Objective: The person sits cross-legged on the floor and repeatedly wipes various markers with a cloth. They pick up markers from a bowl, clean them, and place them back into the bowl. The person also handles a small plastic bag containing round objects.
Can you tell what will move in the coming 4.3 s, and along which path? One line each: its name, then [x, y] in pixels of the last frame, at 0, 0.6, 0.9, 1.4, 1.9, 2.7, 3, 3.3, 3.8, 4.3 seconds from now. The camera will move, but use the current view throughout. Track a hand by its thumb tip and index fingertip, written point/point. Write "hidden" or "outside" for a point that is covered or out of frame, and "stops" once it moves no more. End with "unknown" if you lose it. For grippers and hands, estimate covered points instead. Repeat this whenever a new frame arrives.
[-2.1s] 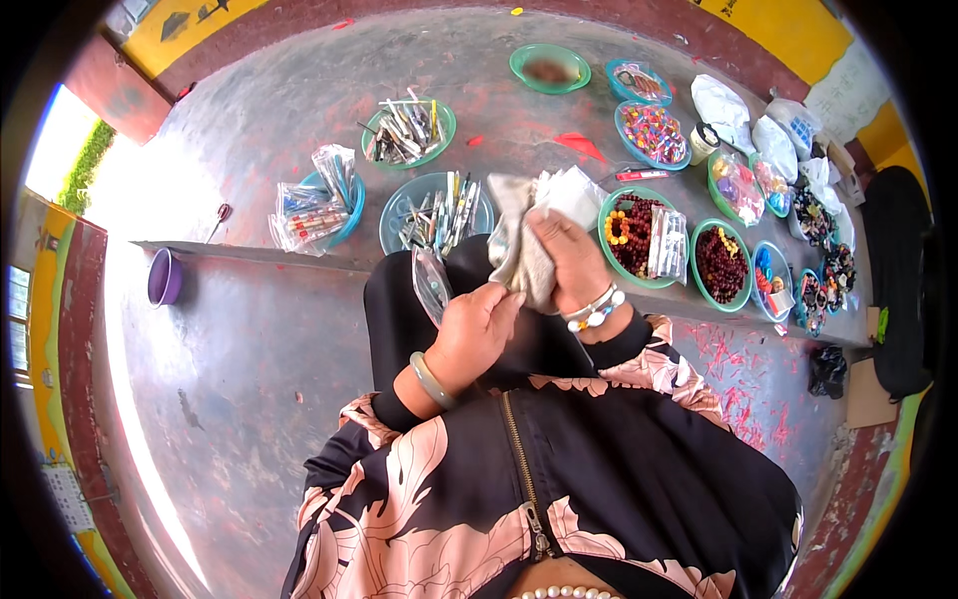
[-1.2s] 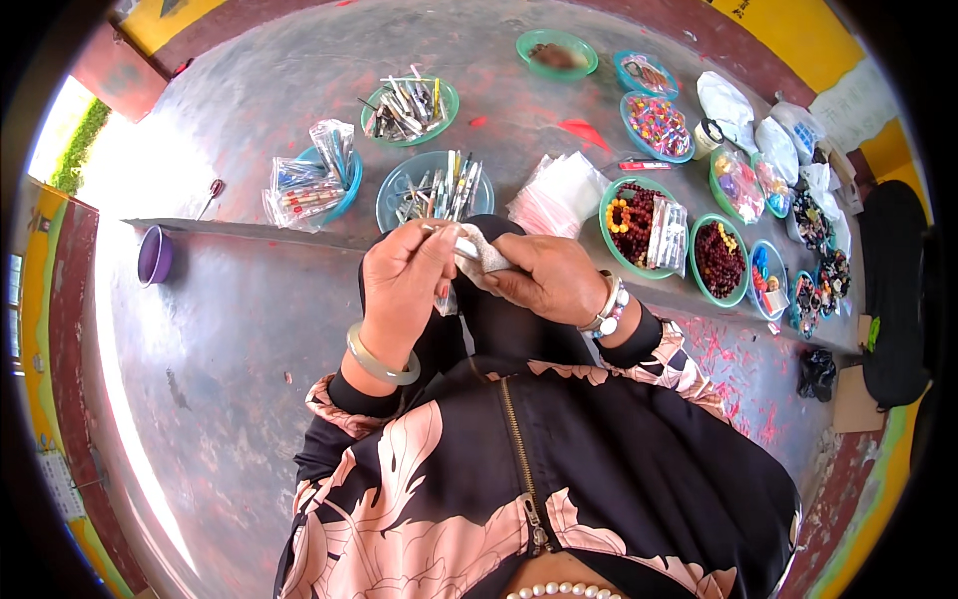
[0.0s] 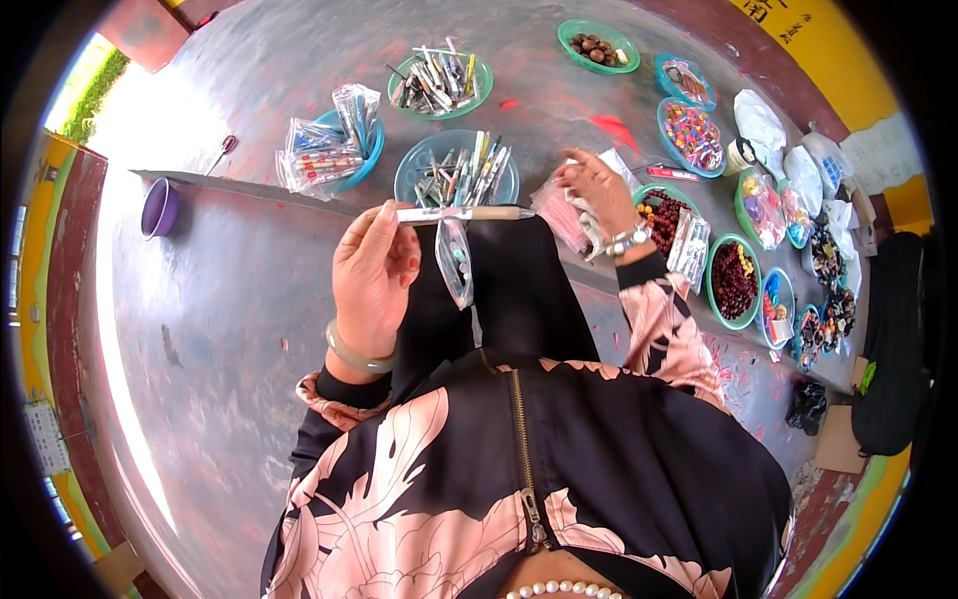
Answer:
beige cloth with teal stripes: [588, 217] [595, 184] stops
white pen with tan grip: [461, 214] [530, 212] [501, 261] [478, 273] hidden hidden hidden hidden hidden hidden
left hand: [382, 211]/[404, 210] [453, 265]/[429, 276] [451, 273]/[446, 291] [450, 277]/[446, 288] [445, 273]/[445, 277] [455, 276]/[462, 274] [464, 281]/[468, 280] [456, 274]/[457, 281] [422, 262]/[426, 243] [413, 253]/[422, 247]
right hand: [572, 175]/[567, 156] [594, 210]/[576, 188] [526, 264]/[529, 243] [492, 274]/[496, 257] [473, 265]/[475, 251] [474, 279]/[472, 268] [475, 273]/[478, 268] [482, 248]/[478, 243] [512, 161]/[524, 154] [539, 141]/[540, 146]

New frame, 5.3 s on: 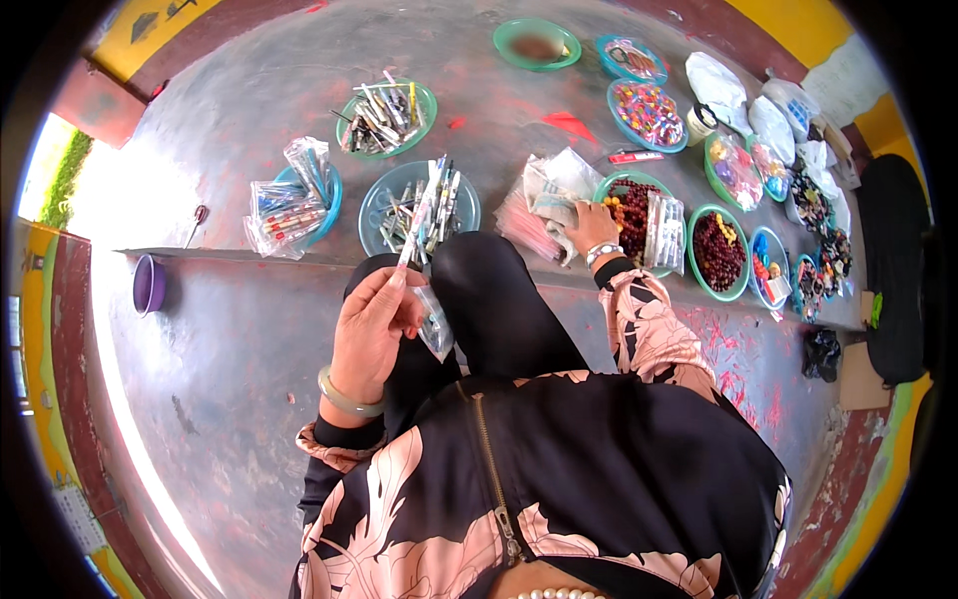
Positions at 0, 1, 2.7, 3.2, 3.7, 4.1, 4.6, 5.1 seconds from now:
beige cloth with teal stripes: [557, 195] [539, 250] [567, 195] [518, 257] stops
white pen with purple end: [418, 222] [424, 204] [439, 284] [451, 267] [488, 262] [436, 321] hidden hidden
left hand: [394, 274]/[420, 280] [420, 284]/[447, 267] [422, 356]/[439, 367] [434, 339]/[447, 353] [410, 322]/[401, 333] [417, 327]/[413, 337] [422, 326]/[424, 339] [415, 327]/[421, 340]
right hand: [568, 222]/[580, 210] [580, 206]/[535, 198] [572, 196]/[583, 185] [513, 192]/[498, 194] [540, 215]/[527, 209] [456, 311]/[455, 298] [434, 323]/[433, 316] [441, 323]/[436, 315]

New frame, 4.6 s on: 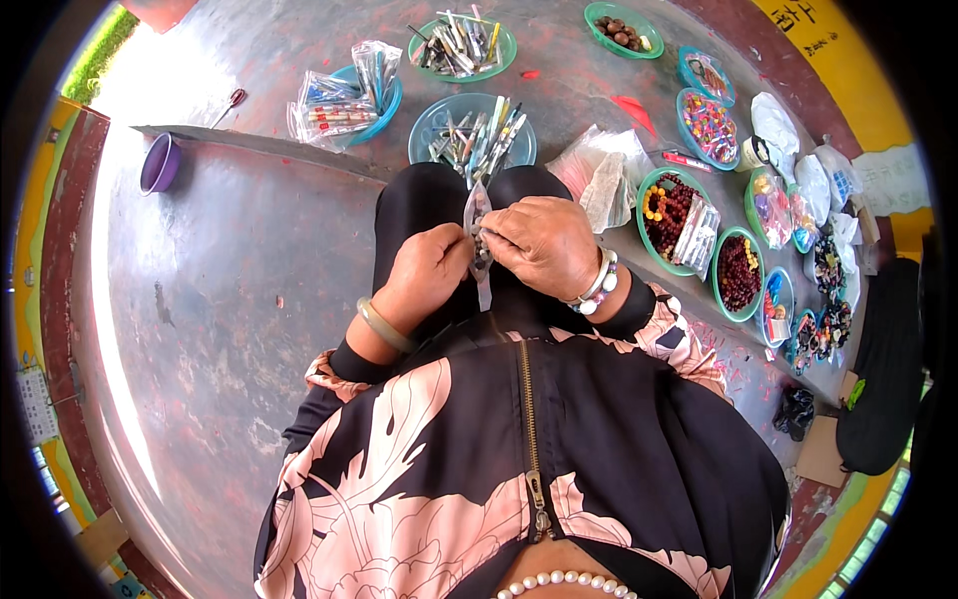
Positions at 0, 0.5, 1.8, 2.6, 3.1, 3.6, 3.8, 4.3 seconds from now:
small clear plastic bag of pens: [477, 231] [480, 229] [475, 206] [495, 212] stops
white pen with cream grip: hidden hidden hidden [515, 146] [569, 145] [548, 149] [483, 169] [445, 177]
left hand: [468, 241]/[464, 256] [461, 240]/[462, 255] [438, 217]/[450, 234] [431, 209]/[442, 203] [430, 183]/[442, 175] [524, 199]/[525, 158] [507, 179]/[520, 161] [444, 173]/[467, 170]
right hand: [491, 236]/[493, 228] [493, 241]/[490, 231] [543, 134]/[539, 139] [532, 119]/[537, 123] [623, 133]/[620, 132] [614, 155]/[606, 143] [561, 182]/[549, 177] [605, 201]/[614, 204]

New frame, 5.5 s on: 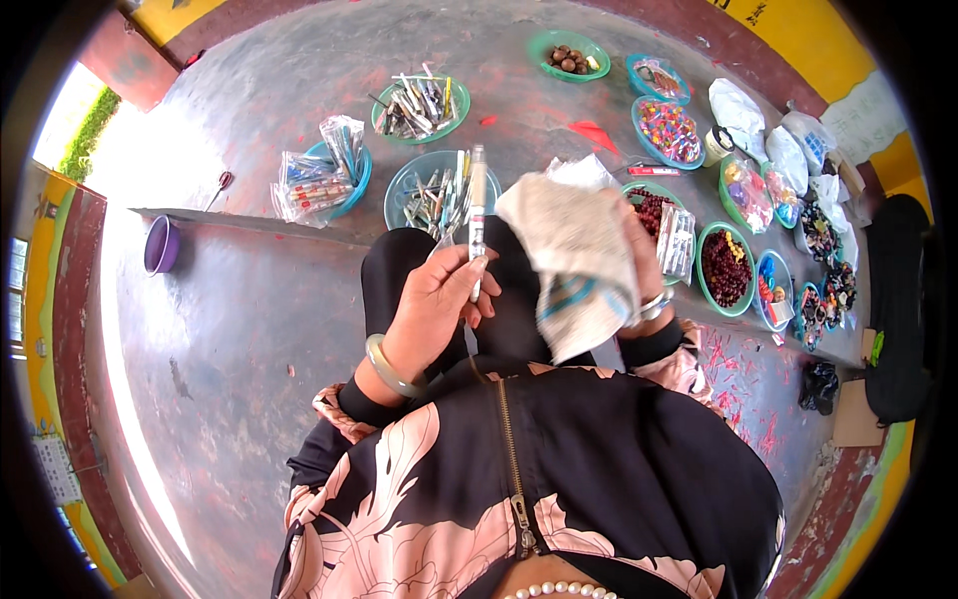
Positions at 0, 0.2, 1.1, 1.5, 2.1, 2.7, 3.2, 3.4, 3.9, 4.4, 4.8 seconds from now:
beige cloth with teal stripes: [572, 258] [502, 273] [516, 250] [617, 166] [615, 227] [621, 219] stops
small clear plastic bag of pens: [443, 249] [443, 249] [443, 249] [443, 249] [443, 249] [443, 249] [438, 282] [440, 284] [443, 285] stops
white pen with cream grip: [477, 214] [473, 197] [485, 236] [490, 253] [486, 259] [501, 253] [533, 229] [480, 252] hidden hidden hidden
left hand: [477, 263]/[492, 264] [484, 271]/[492, 258] [499, 307]/[495, 315] [479, 318]/[491, 324] [477, 318]/[489, 322] [484, 315]/[494, 314] [423, 290]/[409, 300] [428, 279]/[416, 290] [430, 275]/[426, 279] [438, 282]/[443, 275] [434, 287]/[439, 280]
right hand: [618, 210]/[585, 200] [519, 259]/[525, 218] [550, 199]/[525, 200] [673, 137]/[667, 129] [639, 208]/[658, 192] [527, 206]/[504, 203] [586, 195]/[570, 186] [512, 242]/[504, 223] [450, 268]/[443, 259] [454, 277]/[455, 277] [460, 250]/[456, 248]

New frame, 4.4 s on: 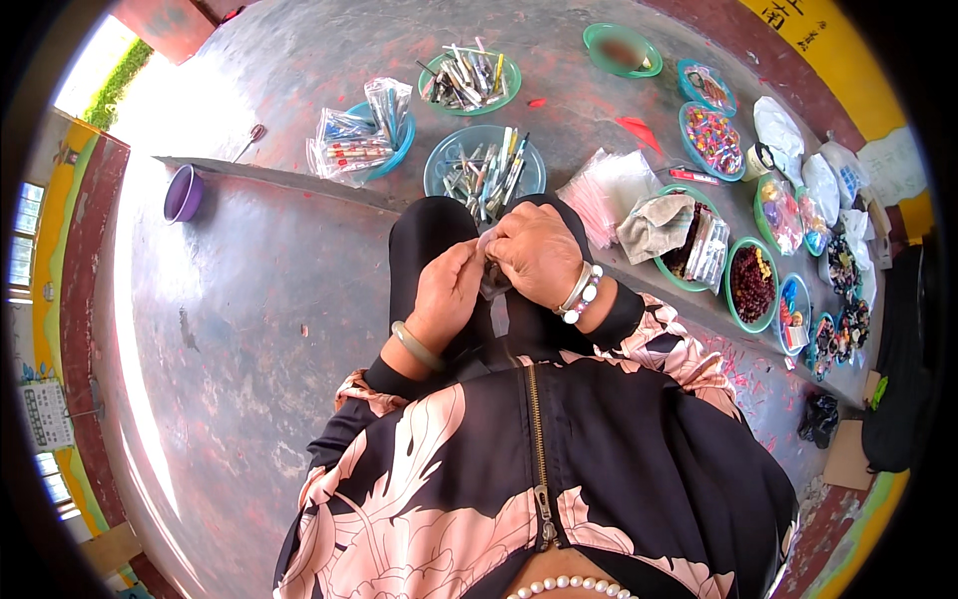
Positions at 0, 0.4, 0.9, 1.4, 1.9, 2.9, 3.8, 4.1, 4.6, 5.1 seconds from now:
beige cloth with teal stripes: [656, 226] [656, 226] [656, 226] [656, 226] [656, 226] [654, 222] [654, 264] [601, 261] [560, 248] [611, 218]
multicolored pen with black tip: hidden hidden [517, 175] [519, 177] [541, 160] [502, 220] [547, 222] [563, 225] [592, 218] [578, 271]
left hand: [481, 256]/[486, 249] [475, 259]/[481, 253] [439, 250]/[445, 239] [438, 249]/[445, 240] [468, 218]/[481, 208] [512, 266]/[527, 252] [540, 288]/[552, 277] [544, 284]/[545, 289] [541, 279]/[557, 261] [556, 310]/[544, 320]
right hand: [498, 252]/[498, 252] [507, 226]/[503, 223] [538, 146]/[548, 151] [530, 141]/[535, 145] [587, 190]/[582, 189] [683, 207]/[687, 205] [669, 247]/[648, 226] [609, 239]/[588, 228] [568, 245]/[551, 230] [643, 184]/[624, 191]

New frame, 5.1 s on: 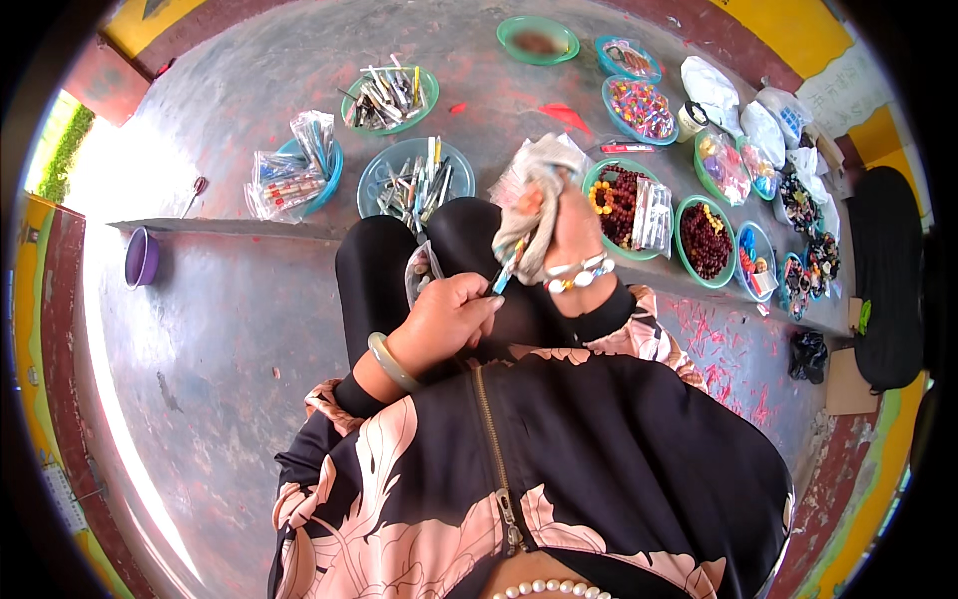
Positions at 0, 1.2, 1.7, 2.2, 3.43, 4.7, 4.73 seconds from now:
beige cloth with teal stripes: [531, 202] [572, 285] [491, 325] [467, 327] [469, 315] [476, 292] [477, 291]
small clear plastic bag of pens: [422, 273] [430, 291] [438, 279] [421, 297] [430, 256] [433, 278] [433, 278]
multicolored pen with black tip: [512, 262] [500, 245] [443, 270] [431, 275] hidden hidden hidden
left hand: [496, 304]/[486, 316] [417, 306]/[399, 309] [422, 282]/[418, 289] [407, 296]/[406, 299] [409, 269]/[416, 262] [386, 193]/[388, 199] [393, 191]/[393, 197]
right hand: [562, 163]/[543, 174] [557, 221]/[543, 209] [477, 273]/[467, 256] [451, 277]/[439, 262] [451, 262]/[433, 238] [477, 238]/[470, 239] [476, 239]/[469, 239]

